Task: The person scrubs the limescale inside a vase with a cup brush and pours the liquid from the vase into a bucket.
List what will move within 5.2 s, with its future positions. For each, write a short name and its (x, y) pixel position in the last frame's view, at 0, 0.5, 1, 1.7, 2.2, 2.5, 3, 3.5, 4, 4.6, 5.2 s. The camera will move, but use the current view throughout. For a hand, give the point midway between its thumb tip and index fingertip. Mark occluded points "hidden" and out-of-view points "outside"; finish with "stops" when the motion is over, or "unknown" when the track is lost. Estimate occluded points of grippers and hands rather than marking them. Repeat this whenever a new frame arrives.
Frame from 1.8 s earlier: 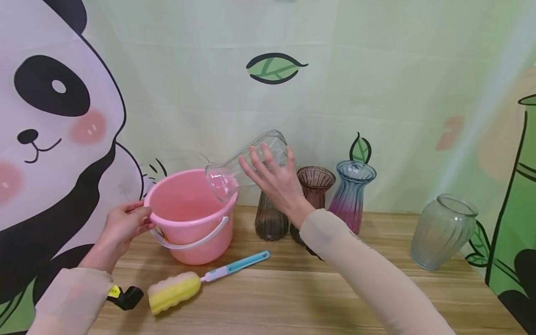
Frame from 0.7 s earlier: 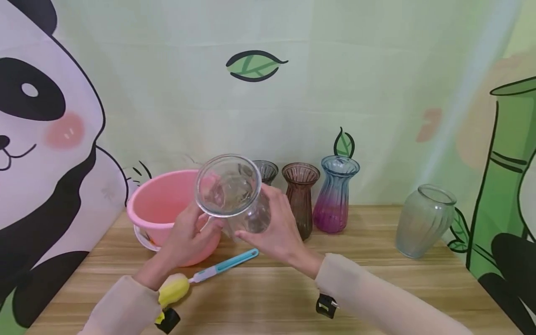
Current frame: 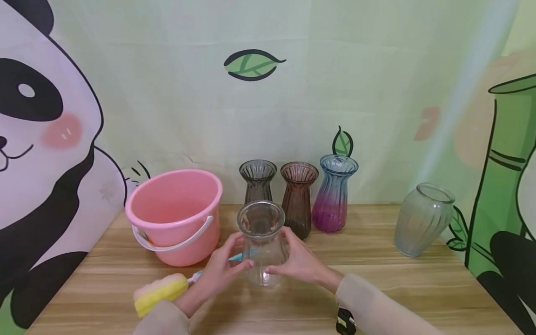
clear tapered glass vase: (263, 245) (286, 252) (315, 251) (362, 228) (369, 216) stops
left hand: (250, 241) (271, 244) (285, 248) (272, 262) (268, 263) (268, 263) (266, 265) (268, 268) (269, 269) (271, 270) (277, 268)
right hand: (266, 242) (287, 246) (313, 243) (355, 226) (364, 218) (366, 216) (384, 216) (432, 210) (422, 216) (411, 214) (417, 220)

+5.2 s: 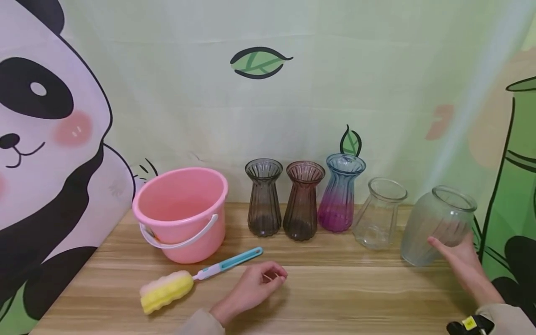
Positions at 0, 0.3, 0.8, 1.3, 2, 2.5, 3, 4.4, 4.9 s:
rounded ribbed glass vase: (437, 225) (422, 231) (359, 243) (313, 252) (283, 260) stops
yellow sponge cup brush with blue handle: (198, 276) (198, 276) (198, 276) (198, 276) (198, 276) (198, 276) (193, 276) (211, 245) (203, 216)
left hand: (282, 268) (297, 264) (321, 250) (293, 250) (267, 255) (261, 253) (255, 244) (246, 191) (161, 167)
right hand: (427, 222) (410, 227) (353, 240) (310, 248) (286, 251) (286, 252) (285, 259) (280, 264) (280, 264)

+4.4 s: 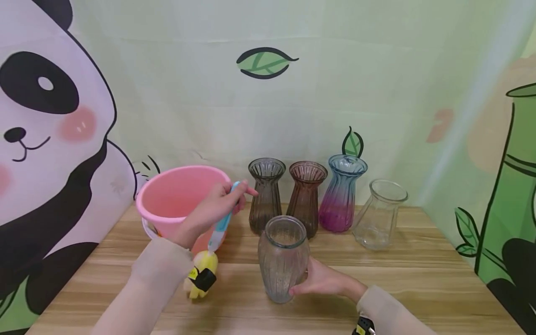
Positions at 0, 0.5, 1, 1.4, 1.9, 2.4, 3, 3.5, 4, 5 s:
yellow sponge cup brush with blue handle: (214, 242) (207, 213) (208, 191) (229, 199) (244, 195) (272, 211) (284, 251) (284, 252) (286, 232) (283, 250)
left hand: (250, 189) (167, 163) (127, 166) (159, 159) (195, 143) (249, 152) (285, 194) (287, 198) (285, 173) (281, 195)

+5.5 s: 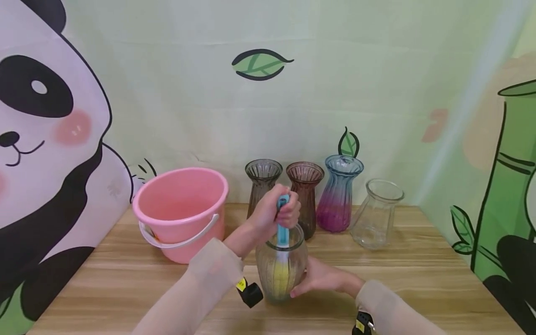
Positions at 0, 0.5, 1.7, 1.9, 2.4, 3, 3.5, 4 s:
yellow sponge cup brush with blue handle: (282, 251) (287, 218) (283, 250) (284, 249) (285, 216) (282, 248) (281, 250) (283, 224)
left hand: (282, 198) (285, 163) (283, 196) (284, 193) (281, 159) (279, 193) (279, 196) (278, 167)

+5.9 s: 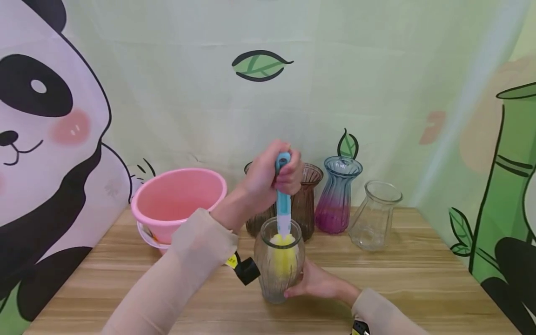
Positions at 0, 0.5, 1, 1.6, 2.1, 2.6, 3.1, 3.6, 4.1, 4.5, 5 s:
yellow sponge cup brush with blue handle: (283, 221) (282, 245) (282, 251) (283, 226) (283, 240) (280, 250) (285, 246) (274, 213) (244, 195) (229, 197) (178, 196)
left hand: (281, 163) (282, 190) (283, 198) (282, 171) (280, 185) (278, 196) (285, 191) (254, 153) (194, 141) (165, 156) (103, 170)

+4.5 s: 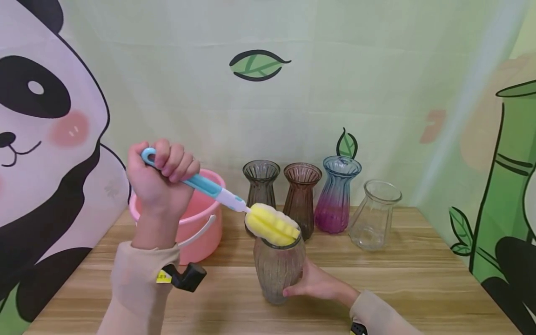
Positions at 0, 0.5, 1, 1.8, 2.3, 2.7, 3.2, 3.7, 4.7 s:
rounded ribbed glass vase: (279, 262) (282, 259) (281, 259) (281, 259) (281, 259) (280, 258) (279, 255) (274, 250) (238, 187)
yellow sponge cup brush with blue handle: (226, 197) (175, 196) (187, 227) (213, 260) (197, 279) stops
left hand: (161, 156) (99, 171) (186, 167) (255, 226) (256, 244) (255, 245) (253, 242) (205, 224) (143, 201)
right hand: (279, 261) (281, 260) (281, 260) (280, 263) (280, 266) (279, 262) (279, 257) (277, 246) (251, 193)

